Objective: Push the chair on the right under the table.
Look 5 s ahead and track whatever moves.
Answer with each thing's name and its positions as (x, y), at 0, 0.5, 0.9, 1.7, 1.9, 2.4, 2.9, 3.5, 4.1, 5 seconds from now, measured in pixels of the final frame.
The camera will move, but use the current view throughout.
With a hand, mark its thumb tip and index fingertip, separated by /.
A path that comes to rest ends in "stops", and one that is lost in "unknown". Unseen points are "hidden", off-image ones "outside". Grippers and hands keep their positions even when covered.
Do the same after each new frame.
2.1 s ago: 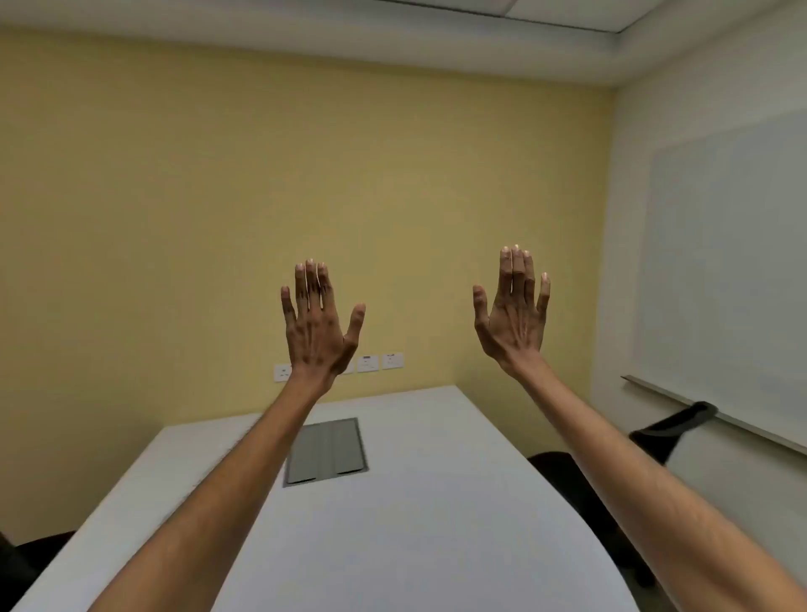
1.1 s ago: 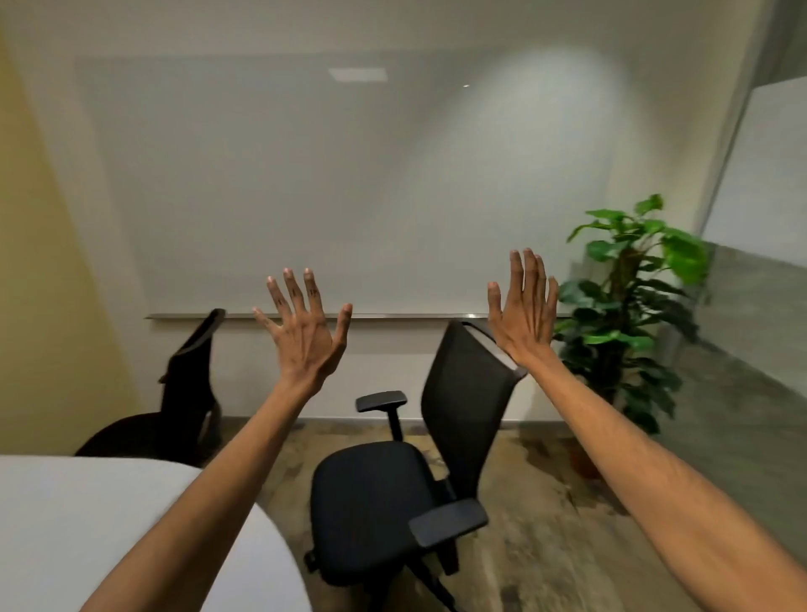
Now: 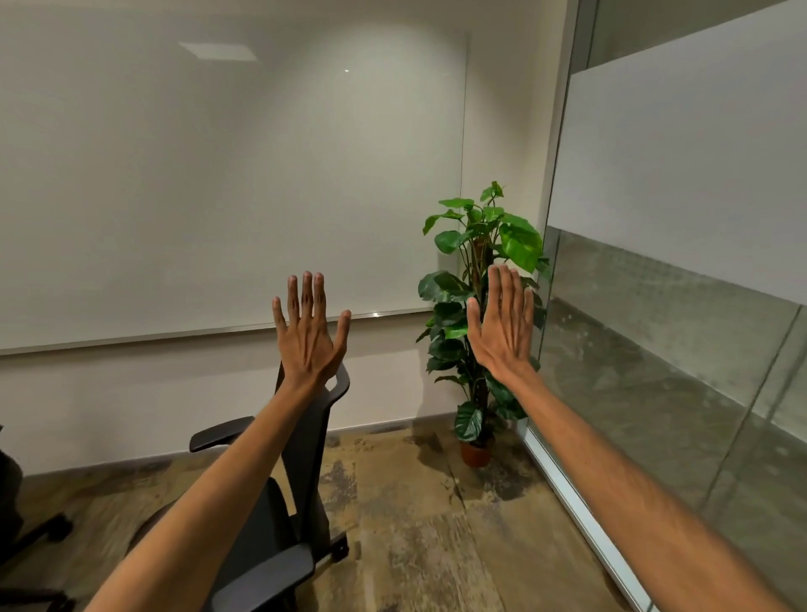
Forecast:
black mesh office chair: (280, 511) (280, 511) (280, 511) (298, 426) (298, 434) (299, 441) (257, 468) (171, 500) (105, 511) (79, 508)
left hand: (345, 314)/(314, 278) (320, 282)/(288, 261) (290, 287)/(257, 271) (342, 337)/(333, 352) (335, 359)/(333, 367) (327, 370)/(324, 374) (274, 406)/(273, 402) (182, 425)/(180, 426) (116, 428)/(117, 429) (85, 426)/(88, 425)
right hand: (476, 301)/(499, 269) (418, 273)/(429, 249) (358, 272)/(364, 252) (334, 335)/(319, 331) (319, 344)/(324, 342) (311, 349)/(324, 346) (270, 377)/(274, 367) (172, 399)/(165, 404) (93, 408)/(84, 415) (44, 411)/(41, 416)

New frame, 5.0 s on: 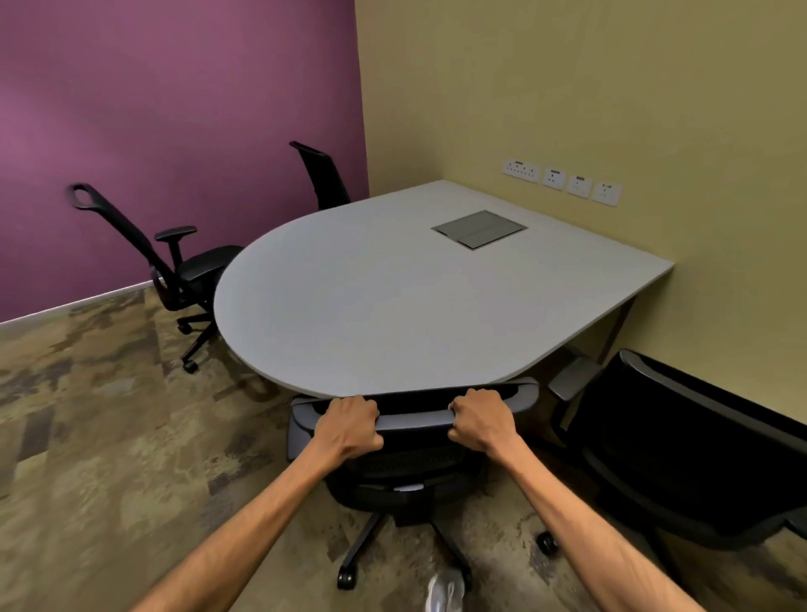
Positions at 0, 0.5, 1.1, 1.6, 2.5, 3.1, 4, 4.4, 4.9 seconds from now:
black mesh office chair: (406, 467) (427, 454) (426, 421) (413, 426) (474, 397) stops
black mesh office chair: (687, 461) (687, 461) (687, 461) (687, 461) (668, 450) (677, 442) (696, 391) (698, 367) (704, 337)
left hand: (370, 434)/(358, 431) (391, 426)/(382, 421) (399, 379)/(391, 375) (411, 381)/(395, 376) (686, 410)/(672, 390) (678, 389)/(666, 385) (735, 375)/(718, 373) (725, 348)/(710, 346) (725, 324)/(711, 325)
right hand: (454, 423)/(461, 425) (480, 413)/(488, 420) (474, 366)/(479, 370) (476, 374)/(478, 367) (779, 455)/(801, 453) outside/(806, 442) outside (802, 345)/(794, 344) (775, 306)/(765, 306)

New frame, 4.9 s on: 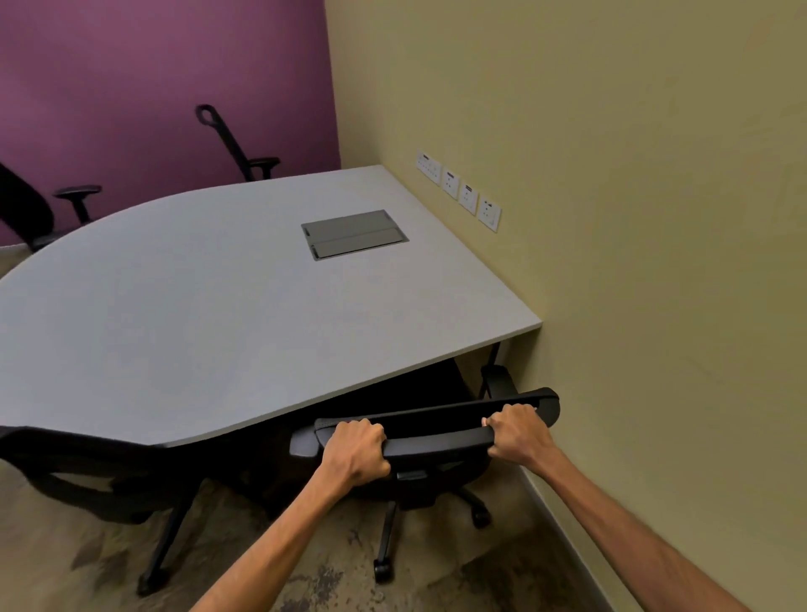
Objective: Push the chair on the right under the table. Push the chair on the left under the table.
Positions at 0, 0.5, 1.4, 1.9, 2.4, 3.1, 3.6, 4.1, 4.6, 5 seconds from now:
black mesh office chair: (416, 454) (441, 416) (442, 385) (422, 333) stops
left hand: (381, 457)/(371, 452) (413, 413)/(403, 411) (428, 363)/(408, 359) (307, 348)/(250, 323) outside unknown
right hand: (491, 443)/(492, 435) (504, 386)/(503, 380) (480, 350)/(491, 342) (367, 309)/(370, 278) (56, 367)/(63, 316) outside outside outside outside outside

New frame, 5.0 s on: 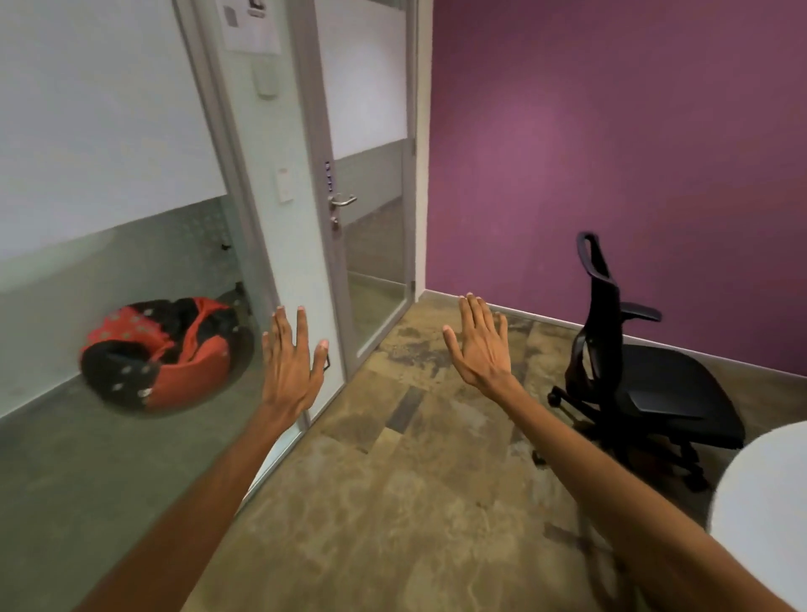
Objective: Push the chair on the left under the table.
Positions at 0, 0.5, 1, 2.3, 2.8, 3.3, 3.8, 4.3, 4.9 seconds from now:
black mesh office chair: (630, 372) (630, 372) (630, 372) (621, 360) (670, 371) (690, 379) (717, 393) (728, 415) (740, 435)
left hand: (322, 342)/(299, 312) (395, 239)/(384, 222) (474, 222)/(470, 206) (597, 250)/(598, 247) (652, 252)/(657, 255) (690, 257)/(698, 262) (741, 266)/(746, 267) (765, 280)/(774, 286) (777, 287)/(782, 283)
right hand: (448, 325)/(465, 298) (480, 244)/(495, 230) (547, 222)/(567, 215) (608, 260)/(596, 265) (656, 264)/(641, 267) (675, 260)/(660, 260) (709, 259)/(693, 253) (728, 274)/(709, 268) (743, 287)/(721, 286)

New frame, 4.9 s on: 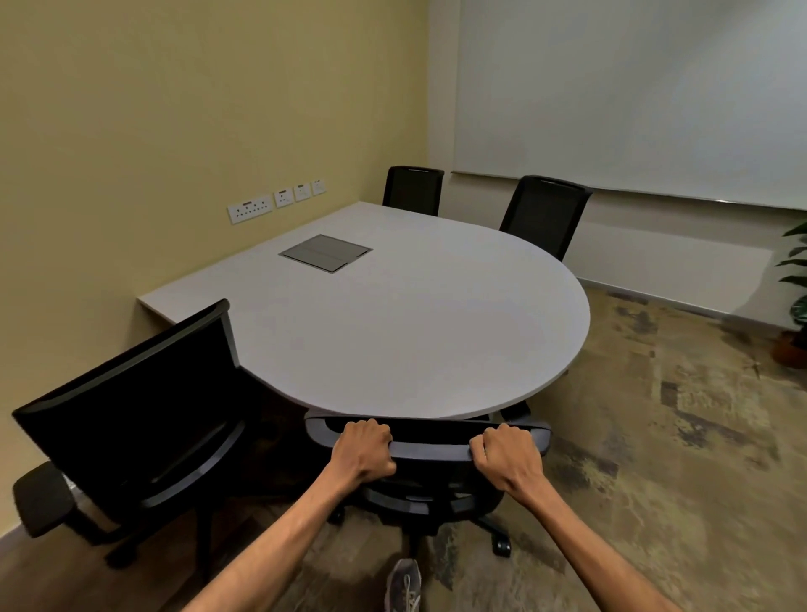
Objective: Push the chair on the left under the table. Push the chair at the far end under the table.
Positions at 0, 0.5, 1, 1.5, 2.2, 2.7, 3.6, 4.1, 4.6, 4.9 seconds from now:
black mesh office chair: (426, 477) (431, 444) (438, 442) (435, 409) (435, 409) hidden hidden hidden hidden hidden
black mesh office chair: (145, 435) (145, 435) (145, 435) (145, 435) (145, 435) (169, 425) (161, 428) (157, 419) (173, 387) (172, 372)
left hand: (379, 461)/(373, 459) (407, 399)/(399, 397) (431, 403)/(408, 387) (248, 458)/(190, 446) (14, 445)/outside (109, 391)/(79, 375) (29, 404)/(17, 404) outside (28, 343)/(36, 342) (41, 322)/(34, 318)
right hand: (478, 438)/(501, 461) (487, 373)/(501, 390) (492, 369)/(504, 390) (385, 396)/(386, 385) (182, 356)/(187, 344) (181, 348)/(178, 329) (148, 362)/(155, 361) (111, 368)/(124, 366) (109, 345)/(110, 344) (104, 332)/(106, 333)

